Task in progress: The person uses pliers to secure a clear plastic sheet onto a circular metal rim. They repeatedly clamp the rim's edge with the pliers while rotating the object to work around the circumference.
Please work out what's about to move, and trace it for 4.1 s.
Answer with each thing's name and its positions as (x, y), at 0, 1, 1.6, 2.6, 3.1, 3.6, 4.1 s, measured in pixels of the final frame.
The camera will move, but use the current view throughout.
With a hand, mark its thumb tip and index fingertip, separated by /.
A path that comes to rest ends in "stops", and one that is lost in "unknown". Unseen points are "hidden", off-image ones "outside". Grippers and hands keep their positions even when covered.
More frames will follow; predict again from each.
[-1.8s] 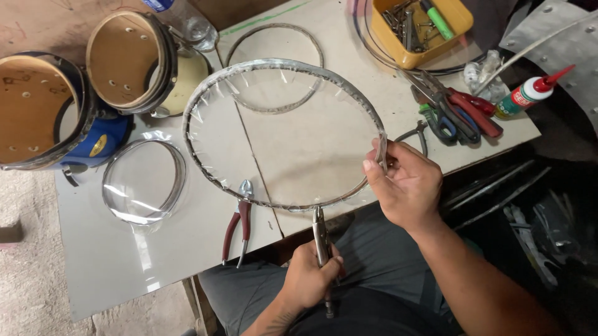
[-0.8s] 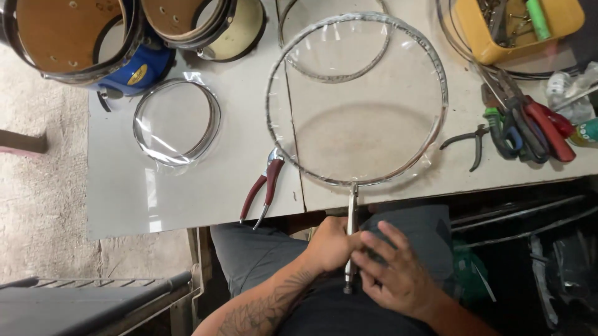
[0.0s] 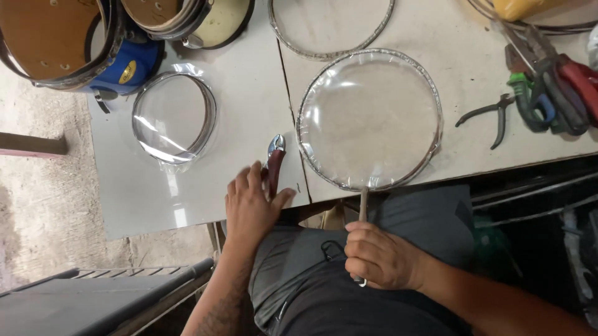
metal rim covered with clear plastic sheet: (369, 120) (397, 98) (391, 107) (396, 114) (406, 111) (401, 108) (410, 101)
silver locking pliers: (363, 233) (383, 261) (381, 280) (380, 282) (381, 276) (378, 272) (376, 270)
small pliers with dark red handles: (273, 170) (315, 230) (318, 228) (317, 227) (323, 225) (330, 225) (335, 225)
left hand: (293, 193)/(259, 165) (328, 246)/(322, 251) (317, 237)/(322, 237) (311, 238)/(306, 243) (317, 235)/(311, 241) (323, 237)/(320, 243) (332, 232)/(325, 240)
right hand: (349, 264)/(351, 266) (359, 303)/(373, 315) outside outside (352, 323)/outside (350, 320)/(365, 333) (346, 313)/(365, 328)

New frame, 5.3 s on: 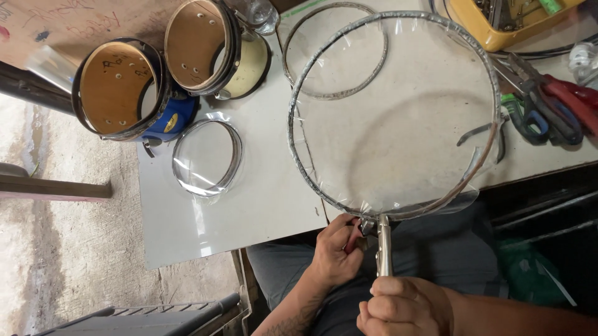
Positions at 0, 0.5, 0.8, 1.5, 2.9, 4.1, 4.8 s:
metal rim covered with clear plastic sheet: (394, 115) (401, 109) (397, 116) (396, 121) (389, 122) (388, 125) (389, 128)
silver locking pliers: (384, 271) (388, 264) (387, 267) (385, 262) (374, 259) stops
small pliers with dark red handles: (354, 236) (348, 231) (339, 235) (333, 236) (349, 241) (344, 240) (328, 233)
left hand: (354, 240)/(347, 250) (342, 249)/(340, 251) (334, 250)/(333, 253) (327, 259)/(334, 256) (343, 266)/(351, 259) (338, 267)/(344, 259) (321, 258)/(324, 256)
right hand: (359, 311)/(370, 321) (368, 300)/(374, 312) (370, 310)/(372, 319) (367, 318)/(382, 319) (364, 309)/(362, 312) (360, 303)/(360, 304) (361, 300)/(364, 304)

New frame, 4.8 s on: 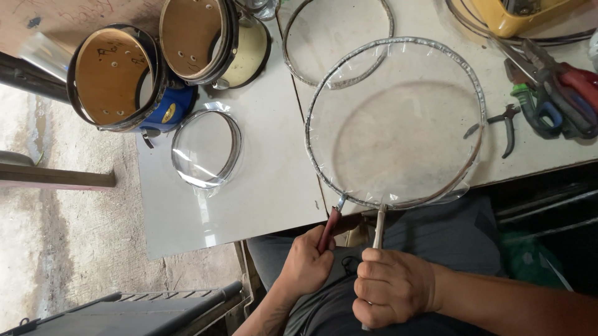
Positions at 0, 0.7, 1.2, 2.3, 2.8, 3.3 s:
metal rim covered with clear plastic sheet: (395, 122) (405, 131) (367, 134) (365, 138) stops
silver locking pliers: (376, 257) (379, 240) (357, 232) (287, 203) (277, 184) (289, 179)
small pliers with dark red handles: (330, 230) (283, 197) (268, 184) stops
left hand: (323, 254)/(326, 253) (288, 208)/(280, 205) (291, 207)/(289, 203) (299, 226)/(290, 212) (289, 197)/(269, 183) (299, 206)/(297, 198)
right hand: (363, 302)/(365, 305) (360, 262)/(365, 267) (336, 249)/(335, 252) (440, 237)/(447, 211) (455, 224)/(464, 205) (446, 223)/(451, 204)

